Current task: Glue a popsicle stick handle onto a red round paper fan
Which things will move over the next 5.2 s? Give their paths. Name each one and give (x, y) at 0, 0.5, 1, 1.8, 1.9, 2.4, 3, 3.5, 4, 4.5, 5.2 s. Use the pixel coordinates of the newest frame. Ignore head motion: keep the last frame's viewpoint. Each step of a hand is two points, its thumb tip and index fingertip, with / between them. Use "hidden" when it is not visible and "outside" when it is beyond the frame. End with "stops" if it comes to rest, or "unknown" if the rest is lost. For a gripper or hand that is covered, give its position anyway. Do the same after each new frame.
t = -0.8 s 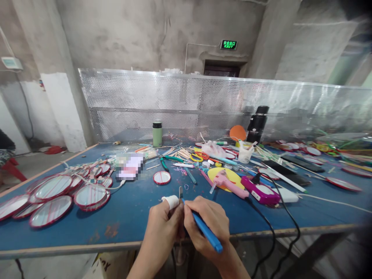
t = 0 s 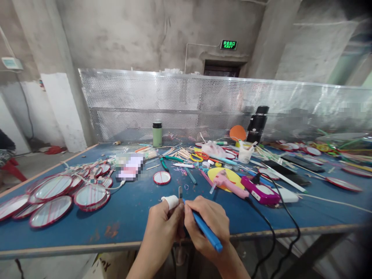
blue marker: (205, 228) (204, 227) (213, 220) (214, 211) (215, 211) (210, 206) (209, 221) stops
left hand: (186, 202)/(183, 220) (186, 202)/(183, 219) (188, 201)/(187, 206) (184, 198)/(185, 213) (185, 199)/(185, 211) (185, 201)/(185, 215) (186, 205)/(185, 221) stops
right hand: (188, 208)/(185, 209) (190, 208)/(186, 209) (198, 201)/(194, 204) (198, 201)/(194, 199) (199, 200)/(193, 197) (197, 199)/(193, 199) (193, 208)/(188, 207) stops

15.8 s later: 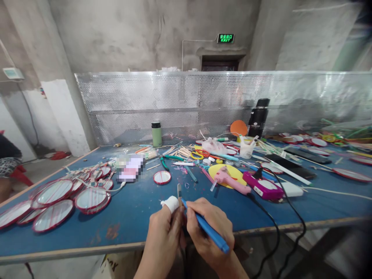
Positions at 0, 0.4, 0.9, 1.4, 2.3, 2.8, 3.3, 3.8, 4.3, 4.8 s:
blue marker: (206, 226) (206, 226) (207, 226) (221, 229) (200, 176) stops
pink marker: (207, 175) (207, 175) (207, 175) (207, 175) hidden hidden hidden (243, 173) (250, 216) (209, 230)
left hand: (185, 206)/(186, 219) (185, 208)/(185, 221) (185, 206)/(185, 220) (186, 204)/(187, 217) (187, 206)/(185, 210) (186, 208)/(185, 212) (186, 206)/(186, 220) (185, 206)/(185, 215) (187, 206)/(185, 211) (187, 208)/(186, 223)
right hand: (192, 211)/(187, 210) (192, 209)/(186, 207) (192, 209)/(188, 209) (204, 210)/(200, 205) (204, 171)/(201, 174) (203, 166)/(202, 159) (194, 159)/(195, 155) (231, 156)/(225, 152) (237, 205)/(234, 192) (214, 224)/(201, 217)

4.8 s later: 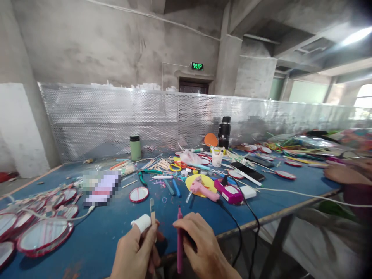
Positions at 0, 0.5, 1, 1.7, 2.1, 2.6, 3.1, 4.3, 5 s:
pink marker: (180, 240) (181, 243) (180, 241) (165, 197) (158, 192) stops
white marker with pink end: hidden hidden hidden hidden hidden hidden (203, 200) (174, 228) (172, 229)
left hand: (161, 222)/(161, 238) (161, 223)/(160, 233) (161, 220)/(162, 227) (158, 218)/(159, 227) (157, 219)/(159, 225) (157, 219)/(158, 224) (156, 216)/(157, 221) (159, 218)/(160, 227) (159, 220)/(162, 229)
right hand: (186, 233)/(174, 229) (186, 233)/(174, 230) (186, 231)/(174, 228) (166, 188)/(161, 191) (160, 177)/(158, 172) (151, 168)/(151, 162) (187, 201)/(184, 181) (161, 219)/(154, 220) (158, 222)/(151, 220)

